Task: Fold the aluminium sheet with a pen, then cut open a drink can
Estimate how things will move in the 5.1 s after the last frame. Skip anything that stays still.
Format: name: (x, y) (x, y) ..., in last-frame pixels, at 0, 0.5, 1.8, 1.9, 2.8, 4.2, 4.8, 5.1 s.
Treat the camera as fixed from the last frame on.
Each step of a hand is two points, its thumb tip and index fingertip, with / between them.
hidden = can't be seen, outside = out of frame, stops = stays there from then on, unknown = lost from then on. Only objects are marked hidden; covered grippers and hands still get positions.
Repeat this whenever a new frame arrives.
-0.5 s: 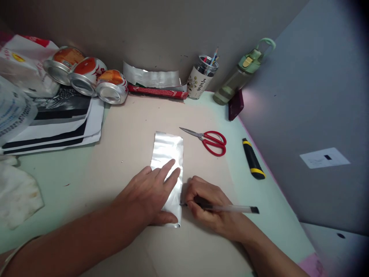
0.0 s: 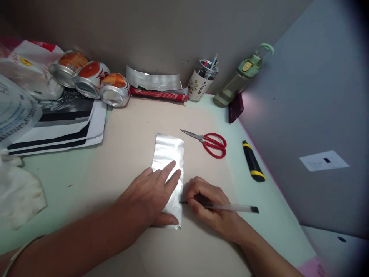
flat silver aluminium sheet: (167, 180) (167, 180) (167, 180) (167, 180) (167, 180) (186, 203) (186, 211) (185, 228)
clear pen with black tip: (219, 206) (221, 207) (221, 212) (221, 212) (222, 214) (196, 245) (209, 272) (229, 274)
left hand: (169, 218)/(177, 174) (170, 218)/(179, 175) (169, 216)/(178, 174) (168, 218)/(178, 175) (169, 218)/(178, 174) (147, 203)/(168, 172) (159, 213)/(163, 195) (165, 216)/(166, 190)
right hand: (192, 201)/(194, 209) (191, 202)/(195, 210) (192, 204)/(195, 212) (193, 207)/(197, 214) (191, 204)/(197, 213) (184, 246)/(172, 238) (180, 254)/(167, 238) (206, 252)/(178, 236)

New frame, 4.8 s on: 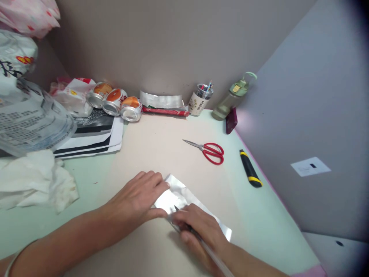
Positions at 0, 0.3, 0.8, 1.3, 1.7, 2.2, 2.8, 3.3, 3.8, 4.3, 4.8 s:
flat silver aluminium sheet: (188, 209) (188, 223) (180, 224) stops
clear pen with black tip: (205, 246) (218, 240) (201, 203) (200, 207) (199, 205) (198, 207) (199, 207) (199, 205) (199, 203) (199, 204) (198, 207)
left hand: (165, 208)/(168, 193) (170, 213)/(171, 190) (167, 218)/(178, 183) (167, 217)/(178, 181) stops
right hand: (183, 232)/(172, 223) (201, 224)/(181, 218) (179, 197)/(179, 200) (178, 194)/(179, 200) (177, 194)/(178, 199) (175, 200)/(179, 205) (175, 201)/(179, 207) (178, 195)/(180, 201) (179, 195)/(181, 201) (178, 197)/(181, 204) (177, 202)/(180, 207)

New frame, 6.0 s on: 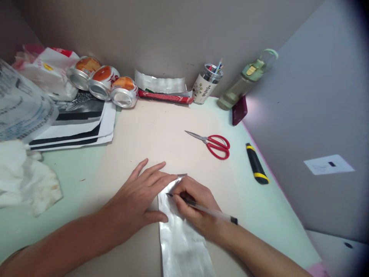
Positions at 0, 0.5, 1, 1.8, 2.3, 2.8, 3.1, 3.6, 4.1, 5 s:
flat silver aluminium sheet: (180, 226) (180, 226) (180, 226) (180, 226) (180, 226) (197, 207) (187, 182) (173, 181) stops
clear pen with black tip: (202, 208) (201, 207) (202, 208) (202, 209) (237, 199) (223, 247) (217, 192) (237, 170) (229, 216) (229, 214)
left hand: (168, 215)/(179, 179) (168, 216)/(179, 178) (169, 216)/(180, 178) (169, 214)/(179, 177) (168, 214)/(179, 179) (168, 211)/(170, 186) (163, 206)/(168, 211) (170, 213)/(186, 189) (170, 212)/(187, 188) (172, 215)/(186, 189)
right hand: (176, 197)/(180, 203) (175, 198)/(180, 203) (176, 200)/(180, 207) (177, 201)/(180, 209) (206, 190)/(193, 192) (210, 224)/(200, 223) (200, 177)/(190, 173) (215, 158)/(199, 166) (198, 204)/(201, 210) (198, 206)/(205, 212)

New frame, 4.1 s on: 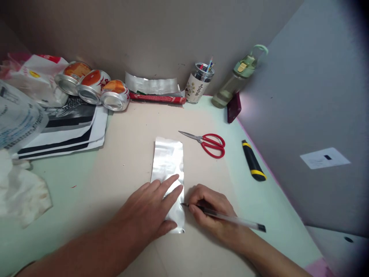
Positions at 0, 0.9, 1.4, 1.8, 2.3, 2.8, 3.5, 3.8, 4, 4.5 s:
clear pen with black tip: (223, 216) (223, 214) (224, 200) (224, 213) (223, 207) (225, 203) (221, 215) (223, 214) (223, 212) (227, 184)
right hand: (192, 205)/(195, 212) (192, 207)/(198, 214) (196, 203)/(202, 208) (193, 208)/(199, 216) (196, 208)/(201, 215) (197, 210)/(204, 214) (190, 208)/(196, 214) (194, 212)/(200, 218) (197, 213)/(202, 220) (206, 187)/(203, 188)

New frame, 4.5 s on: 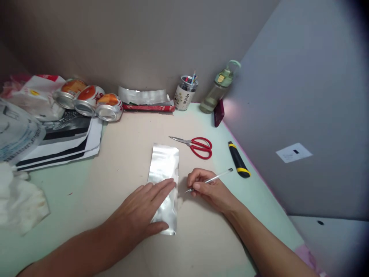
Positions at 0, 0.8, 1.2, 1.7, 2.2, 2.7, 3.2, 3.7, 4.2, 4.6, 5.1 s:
clear pen with black tip: (209, 180) (208, 201) (207, 203) (209, 203) (208, 201) (208, 199) (210, 197) (209, 202) (210, 203) (209, 202) (214, 177)
left hand: (161, 218)/(175, 186) (156, 225)/(175, 194) (155, 223)/(175, 195) (157, 226)/(175, 197) (156, 227)/(176, 197) (154, 227)/(175, 197) (154, 227)/(176, 197) (154, 227)/(175, 194) (155, 228)/(175, 194) (154, 226)/(175, 193) (156, 226)/(175, 195)
right hand: (191, 184)/(190, 185) (181, 201)/(187, 205) (179, 198)/(185, 204) (182, 200)/(188, 205) (182, 200)/(191, 206) (181, 199)/(189, 205) (183, 196)/(191, 202) (182, 198)/(191, 204) (182, 196)/(190, 204) (181, 195)/(188, 202) (194, 177)/(202, 183)

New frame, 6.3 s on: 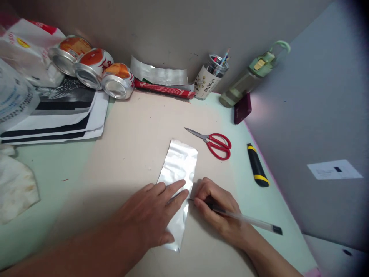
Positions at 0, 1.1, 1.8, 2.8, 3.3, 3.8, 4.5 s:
flat silver aluminium sheet: (175, 191) (175, 190) (184, 197) (187, 200) (189, 197) (187, 197) (184, 195)
clear pen with black tip: (234, 215) (229, 207) (215, 244) (213, 245) (214, 241) (220, 249) (231, 215)
left hand: (166, 234)/(187, 194) (165, 230)/(185, 195) (154, 217)/(158, 210) (158, 207)/(163, 212) (160, 207)/(169, 208) (157, 206)/(169, 204) (155, 207)/(177, 196)
right hand: (197, 200)/(206, 210) (207, 188)/(197, 178) (196, 213)/(196, 209) (197, 214)/(196, 211) (197, 213)/(198, 209) (196, 219)/(194, 211) (192, 197)/(196, 204)

